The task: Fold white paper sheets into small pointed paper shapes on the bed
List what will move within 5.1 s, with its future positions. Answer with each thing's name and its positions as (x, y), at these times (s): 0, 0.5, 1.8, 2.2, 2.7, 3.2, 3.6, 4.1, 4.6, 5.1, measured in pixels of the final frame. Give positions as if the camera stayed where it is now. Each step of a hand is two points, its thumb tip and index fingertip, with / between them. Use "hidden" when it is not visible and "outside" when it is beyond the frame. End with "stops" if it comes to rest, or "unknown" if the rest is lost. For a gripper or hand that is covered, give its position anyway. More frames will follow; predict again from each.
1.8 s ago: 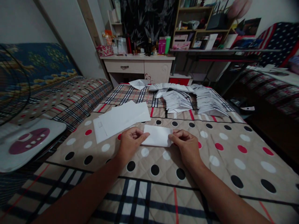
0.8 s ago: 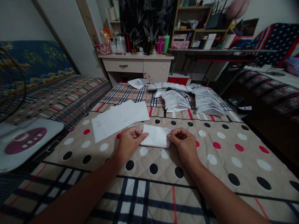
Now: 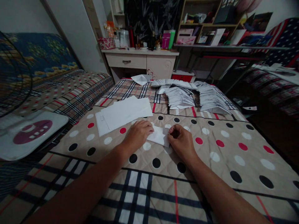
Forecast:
folded white paper: (159, 135) (159, 134) (158, 136) (157, 134) (157, 132) (160, 136) (157, 131) (161, 127) (165, 126) (160, 138)
left hand: (152, 132)/(153, 133) (164, 142)/(154, 131) (148, 137)/(152, 131) (154, 144)/(151, 118) (154, 135)/(151, 122) (151, 127)/(147, 134) (150, 125)/(149, 127) (164, 138)/(160, 134) (155, 128)/(155, 139) (156, 131)/(154, 132)
right hand: (171, 137)/(170, 134) (170, 137)/(170, 135) (161, 160)/(169, 135) (159, 143)/(165, 126) (168, 132)/(168, 126) (174, 131)/(174, 139) (164, 138)/(166, 139) (163, 137)/(165, 138) (169, 133)/(170, 138) (171, 134)/(175, 146)

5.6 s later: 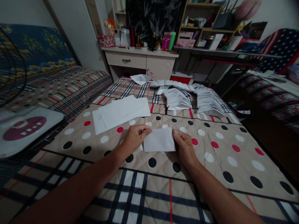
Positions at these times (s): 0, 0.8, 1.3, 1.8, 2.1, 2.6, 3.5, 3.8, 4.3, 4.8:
folded white paper: (159, 140) (163, 134) (160, 134) (160, 133) (160, 132) (159, 132) (159, 132) (159, 131) (159, 132) (160, 130)
left hand: (151, 130)/(153, 133) (160, 142)/(160, 129) (156, 145)/(155, 148) (153, 146)/(157, 147) (158, 147)/(157, 147) (153, 138)/(147, 143) (153, 139)/(148, 142) (153, 139)/(147, 142) (149, 138)/(150, 134) (158, 146)/(159, 145)
right hand: (173, 131)/(171, 141) (170, 135)/(169, 137) (171, 133)/(175, 124) (168, 142)/(168, 141) (168, 143)/(168, 141) (168, 143)/(168, 142) (167, 143)/(166, 141) (167, 142)/(162, 141) (166, 145)/(163, 144) (165, 144)/(166, 145)

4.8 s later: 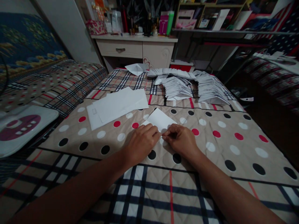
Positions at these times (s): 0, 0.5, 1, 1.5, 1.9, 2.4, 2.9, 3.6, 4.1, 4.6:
left hand: (157, 138)/(158, 137) (144, 126)/(151, 131) (146, 123)/(148, 126) (152, 136)/(154, 138) (153, 139)/(154, 137) (156, 137)/(153, 138) (156, 141)/(153, 134) (158, 139)/(154, 134) (151, 136)/(158, 131) (152, 136)/(158, 131)
right hand: (165, 136)/(165, 137) (170, 140)/(159, 132) (171, 136)/(158, 129) (166, 141)/(157, 144) (163, 134)/(166, 135) (160, 128)/(163, 128) (161, 126)/(161, 127) stops

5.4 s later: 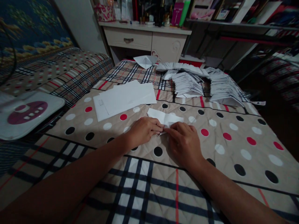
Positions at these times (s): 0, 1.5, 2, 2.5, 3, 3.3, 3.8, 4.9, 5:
left hand: (159, 131)/(165, 133) (160, 132)/(166, 131) (161, 132)/(166, 130) (159, 126)/(162, 123) (152, 109)/(153, 107) (162, 122)/(160, 109) (159, 128)/(160, 113) (160, 125)/(160, 118) (160, 123)/(160, 117)
right hand: (171, 134)/(164, 129) (169, 142)/(159, 140) (166, 141)/(163, 131) (165, 140)/(169, 127) (166, 138)/(169, 127) (169, 129)/(172, 124) (167, 128)/(173, 114) (172, 124)/(172, 117) (171, 123)/(170, 117)

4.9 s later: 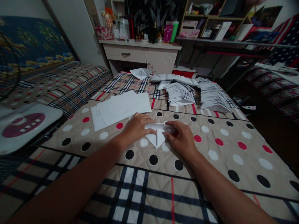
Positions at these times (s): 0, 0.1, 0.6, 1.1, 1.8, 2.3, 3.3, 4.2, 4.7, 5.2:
folded white paper: (158, 133) (158, 133) (158, 133) (158, 134) (159, 131) (157, 124) (158, 122) (162, 129) (162, 125) (162, 125)
left hand: (156, 132)/(155, 125) (155, 130)/(155, 125) (147, 127)/(152, 131) (153, 138)/(151, 137) (151, 131)/(149, 120) (161, 128)/(157, 123) (146, 114)/(144, 114) (146, 128)/(151, 131) (155, 128)/(157, 130) (155, 122)/(152, 122)
right hand: (166, 131)/(166, 124) (165, 130)/(165, 124) (170, 132)/(164, 133) (167, 134)/(166, 137) (167, 132)/(172, 121) (163, 133)/(166, 134) (175, 127)/(173, 127) (180, 137)/(174, 134) (172, 129)/(169, 131) (174, 126)/(173, 128)

